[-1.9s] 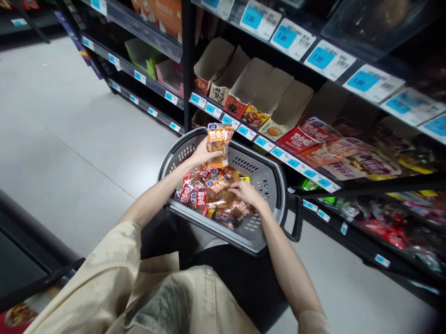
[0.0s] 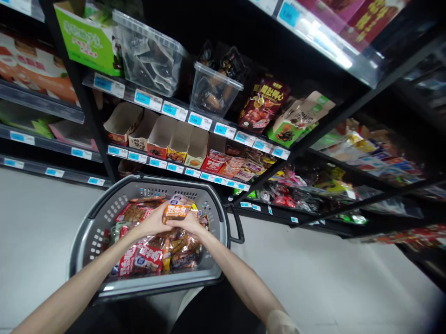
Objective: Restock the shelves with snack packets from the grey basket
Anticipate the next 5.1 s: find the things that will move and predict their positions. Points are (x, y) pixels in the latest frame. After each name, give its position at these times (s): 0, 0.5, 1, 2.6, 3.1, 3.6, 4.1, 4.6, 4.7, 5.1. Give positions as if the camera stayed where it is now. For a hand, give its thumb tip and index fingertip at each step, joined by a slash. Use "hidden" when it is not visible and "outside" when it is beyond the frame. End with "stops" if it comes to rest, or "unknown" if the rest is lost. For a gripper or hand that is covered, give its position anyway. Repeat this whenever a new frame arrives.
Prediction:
stack of orange snack packets: (176, 212) (192, 208) (219, 240) (248, 236) (242, 225) (250, 211) (247, 200) (242, 201) stops
orange cardboard display box: (232, 167) (232, 167) (232, 167) (236, 168) (237, 167) (239, 167) (245, 167) (236, 171) stops
left hand: (171, 224)/(178, 205) (174, 206)/(178, 201) (225, 192)/(225, 185) (230, 184)/(233, 183) unknown
right hand: (167, 224)/(169, 212) (186, 203)/(182, 201) (221, 261)/(198, 234) (255, 250)/(219, 229) (247, 235)/(223, 214) (254, 217)/(237, 200) (242, 208)/(234, 197) (237, 205)/(231, 195) (235, 204)/(231, 197) (234, 204)/(228, 190)

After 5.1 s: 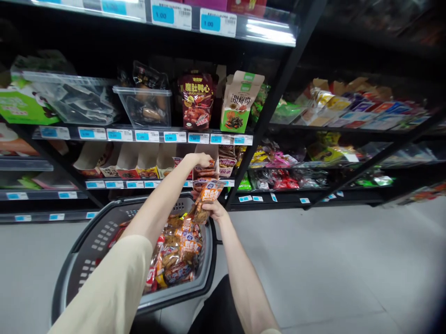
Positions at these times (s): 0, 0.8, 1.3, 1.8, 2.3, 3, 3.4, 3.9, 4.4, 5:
stack of orange snack packets: (207, 201) (206, 201) (208, 200) (225, 174) (203, 161) (202, 163) (199, 158) hidden hidden hidden
orange cardboard display box: (206, 170) (204, 171) (204, 173) (203, 178) (205, 183) (204, 183) (204, 179) (207, 169) (205, 172) (205, 172)
left hand: (207, 167)/(210, 167) (185, 196)/(187, 181) (204, 194)/(194, 184) (211, 202)/(192, 189) (212, 203)/(193, 192) (210, 202)/(192, 191) (210, 198)/(192, 185) (209, 183)/(195, 173) (120, 245)/(130, 240) (120, 258)/(127, 252)
right hand: (201, 208)/(196, 195) (203, 207)/(201, 198) (202, 206)/(201, 199) (211, 178)/(220, 170) (196, 164)/(201, 156) (203, 165)/(199, 159) (211, 168)/(211, 164) (213, 203)/(215, 202) (175, 258)/(171, 249) (165, 285)/(156, 273)

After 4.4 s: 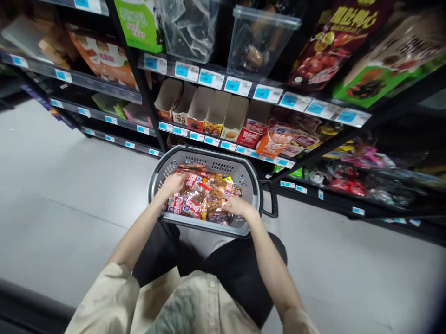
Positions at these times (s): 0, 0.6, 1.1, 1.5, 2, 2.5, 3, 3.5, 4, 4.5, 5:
bunch of orange snack packets: hidden hidden hidden hidden hidden (217, 198) (215, 195) (205, 204) (208, 207) (208, 210) (216, 183)
left hand: (184, 181)/(189, 179) (180, 189)/(183, 187) (185, 187)/(184, 188) (196, 196)/(192, 197) (185, 183)/(187, 182) (184, 181)/(187, 180) (181, 180)/(183, 177) (180, 181)/(183, 179) (180, 181)/(182, 180) (182, 183)/(183, 181) (185, 181)/(186, 183)
right hand: (225, 206)/(221, 198) (212, 220)/(205, 209) (213, 211)/(210, 212) (204, 193)/(203, 192) (232, 198)/(229, 189) (223, 190)/(220, 190) (223, 194)/(222, 190) (211, 207)/(211, 197) (216, 220)/(209, 205) (214, 223)/(210, 209) (210, 182)/(211, 173)

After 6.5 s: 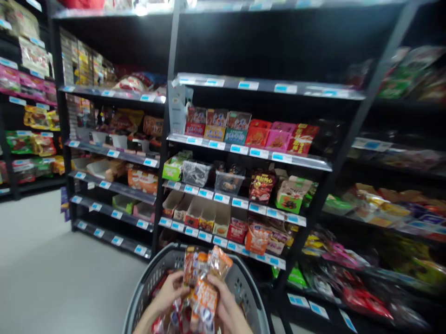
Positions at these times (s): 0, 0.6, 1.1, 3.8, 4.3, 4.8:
brown snack packet with yellow edge: (193, 266) (174, 264) (180, 275) (222, 108) (211, 87) (215, 93)
bunch of orange snack packets: (209, 289) (212, 282) (197, 298) (265, 149) (242, 149) (258, 154)
left hand: (190, 288)/(192, 280) (175, 263)/(173, 270) (169, 267)/(170, 273) (215, 111)/(232, 109) (203, 85)/(217, 89) (206, 89)/(218, 95)
right hand: (208, 276)/(205, 274) (207, 278)/(209, 270) (190, 310)/(191, 286) (246, 135)/(243, 160) (227, 141)/(227, 157) (245, 147)/(247, 162)

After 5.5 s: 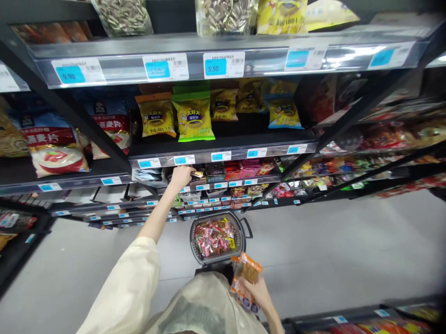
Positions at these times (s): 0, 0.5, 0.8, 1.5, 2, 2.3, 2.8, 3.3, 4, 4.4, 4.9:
bunch of orange snack packets: (246, 281) (249, 281) (249, 279) (254, 264) (290, 297) (316, 317) outside (336, 328) (337, 324) (330, 311) (337, 332)
orange and white snack packet: hidden hidden hidden hidden (274, 286) (287, 305) outside (316, 316) (279, 302) (284, 304) (290, 307)
left hand: (188, 174)/(195, 170) (195, 173)/(200, 172) (198, 172)/(202, 171) (231, 263)/(232, 259) (272, 286)/(272, 283) (294, 308)/(287, 300) outside/(308, 327) outside/(296, 299) (280, 315)/(265, 297) unknown
right hand: (241, 279)/(240, 269) (244, 279)/(243, 270) (244, 275)/(244, 267) (251, 254)/(254, 251) (286, 295)/(279, 278) (314, 315)/(305, 301) outside/(324, 322) (327, 308)/(320, 303) (333, 308)/(321, 304) (333, 308)/(321, 300) outside/(323, 320)

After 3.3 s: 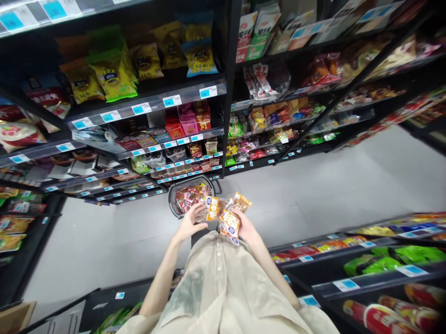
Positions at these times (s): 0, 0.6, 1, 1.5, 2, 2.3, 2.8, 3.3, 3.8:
bunch of orange snack packets: (233, 219) (232, 215) (230, 210) (222, 215) (230, 216) (213, 242) (222, 228) (235, 214) (216, 220)
orange and white snack packet: (212, 210) (196, 210) (196, 209) (196, 208) (196, 212) (194, 213) (189, 212) (201, 221) (204, 222)
left hand: (208, 224)/(204, 204) (190, 214)/(191, 211) unknown
right hand: (229, 209)/(228, 208) (229, 206)/(227, 207) (230, 207)/(229, 206) (217, 217)/(218, 212) (225, 224)/(227, 216) (216, 231)/(205, 225) (217, 226)/(214, 218) (243, 205)/(237, 203) (218, 230)/(212, 225)

